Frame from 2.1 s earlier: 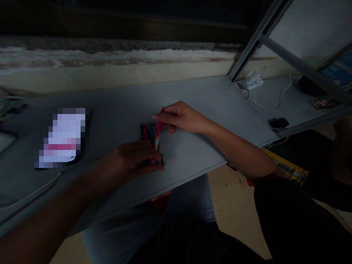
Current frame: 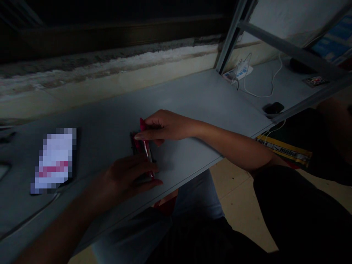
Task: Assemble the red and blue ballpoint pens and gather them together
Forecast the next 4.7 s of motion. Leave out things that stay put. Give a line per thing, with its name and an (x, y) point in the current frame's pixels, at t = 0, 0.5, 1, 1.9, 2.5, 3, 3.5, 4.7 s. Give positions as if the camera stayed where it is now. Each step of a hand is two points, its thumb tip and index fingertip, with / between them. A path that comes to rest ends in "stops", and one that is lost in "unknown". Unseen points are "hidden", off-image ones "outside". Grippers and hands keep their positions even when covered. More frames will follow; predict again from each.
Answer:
red ballpoint pen: (147, 148) (148, 147) (179, 139) hidden hidden (186, 140) stops
black ballpoint pen: (149, 160) (149, 160) (149, 160) (162, 146) (129, 143) (133, 153) (138, 135) (141, 153)
left hand: (155, 178)/(156, 172) (157, 179)/(159, 170) (152, 160)/(153, 157) (145, 151)/(146, 144) (134, 145)/(131, 143) (138, 155)/(128, 153) (136, 151)/(138, 147) (146, 159)/(143, 171)
right hand: (128, 141)/(151, 144) (130, 138)/(152, 141) (157, 127)/(166, 123) (159, 142)/(151, 138) (142, 152)/(140, 138) (137, 168)/(147, 162) (122, 150)/(146, 147) (129, 156)/(162, 148)

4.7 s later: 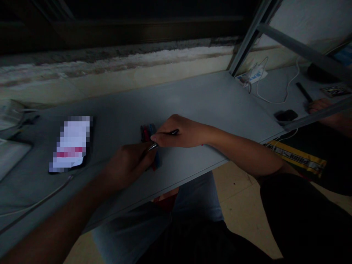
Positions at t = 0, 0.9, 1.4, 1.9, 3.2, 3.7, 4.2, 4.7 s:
black ballpoint pen: (158, 142) (147, 129) (150, 125) (149, 129) (148, 136) (148, 137) (145, 133) (145, 129)
left hand: (155, 152)/(150, 163) (147, 135)/(149, 133) (145, 135)/(148, 135) (147, 137)/(145, 133) (149, 143)/(149, 146) (149, 141)/(149, 141) (146, 137)/(147, 137) (142, 134)/(146, 132)
right hand: (143, 145)/(173, 142) (148, 126)/(154, 127) (151, 126)/(150, 120) (152, 122)/(156, 119) (147, 133)/(155, 126) (146, 119)/(168, 130) (148, 127)/(163, 131) (148, 124)/(164, 127)

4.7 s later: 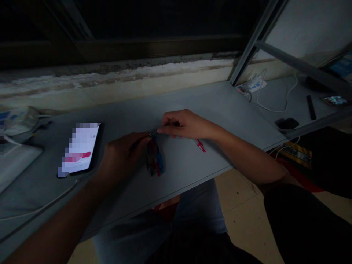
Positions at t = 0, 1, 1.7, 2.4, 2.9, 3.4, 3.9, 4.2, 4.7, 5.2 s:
black ballpoint pen: (151, 136) (162, 147) (159, 149) (160, 144) (161, 140) (162, 138) (164, 136) (163, 138) (160, 145) (161, 143)
left hand: (148, 140)/(152, 138) (166, 175)/(168, 164) (166, 180)/(164, 164) (165, 170)/(165, 165) (164, 167)/(168, 166) (162, 166)/(167, 165) (163, 164)/(167, 166) (164, 166)/(170, 166) (167, 169)/(171, 165) (165, 168)/(172, 163)
right hand: (154, 131)/(169, 134) (149, 129)/(169, 137) (148, 140)/(167, 143) (148, 139)/(166, 139) (150, 138)/(166, 137) (154, 134)/(168, 136) (156, 132)/(169, 134) (156, 135)/(168, 138) (155, 144)/(167, 146) (154, 142)/(166, 144)

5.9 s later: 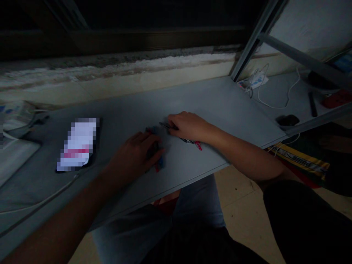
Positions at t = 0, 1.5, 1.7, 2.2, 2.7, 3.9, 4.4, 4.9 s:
black ballpoint pen: (177, 133) (170, 129) stops
blue ballpoint pen: (159, 153) (154, 142) (151, 141) (160, 128) (163, 130) (121, 128) (157, 136) (163, 136)
left hand: (163, 151)/(160, 147) (158, 150)/(150, 158) (155, 148)/(148, 159) (156, 148)/(153, 150) (153, 144)/(152, 140) (126, 124)/(146, 127) (156, 146)/(152, 136) (154, 145)/(156, 154)
right hand: (170, 130)/(171, 129) (176, 129)/(168, 127) (175, 129)/(168, 126) (145, 135)/(170, 138) (144, 122)/(174, 134) (148, 149)/(160, 140) (143, 140)/(167, 145) (149, 133)/(176, 139)

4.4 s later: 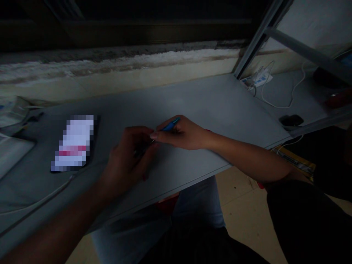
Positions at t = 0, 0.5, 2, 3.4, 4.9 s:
blue ballpoint pen: (158, 135) (164, 135) (152, 133) (150, 136) (153, 134)
left hand: (156, 146)/(153, 135) (154, 145)/(156, 153) (153, 139)/(151, 139) (150, 142)/(155, 143) (153, 141)/(158, 138)
right hand: (143, 140)/(168, 145) (149, 132)/(178, 138) (151, 126)/(163, 123) (149, 129)/(157, 124) (156, 123)/(172, 129)

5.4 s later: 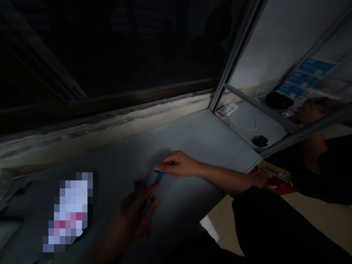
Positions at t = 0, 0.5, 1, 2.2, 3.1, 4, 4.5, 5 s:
red ballpoint pen: hidden hidden hidden (165, 154) (171, 171) (176, 189) stops
black ballpoint pen: hidden hidden hidden (173, 166) (170, 175) (170, 193) stops
blue ballpoint pen: (152, 192) (159, 198) hidden (158, 182) (158, 182) (163, 184) (165, 188) (165, 188)
red ballpoint pen: (143, 199) (143, 199) (143, 199) (143, 199) (143, 199) (147, 206) (151, 193) (157, 187)
right hand: (151, 172)/(170, 174) (147, 187)/(166, 182) (157, 179)/(163, 168) (163, 158)/(161, 152) (166, 172)/(167, 166) (155, 175)/(159, 175) (131, 199)/(156, 199) (144, 168)/(166, 180)

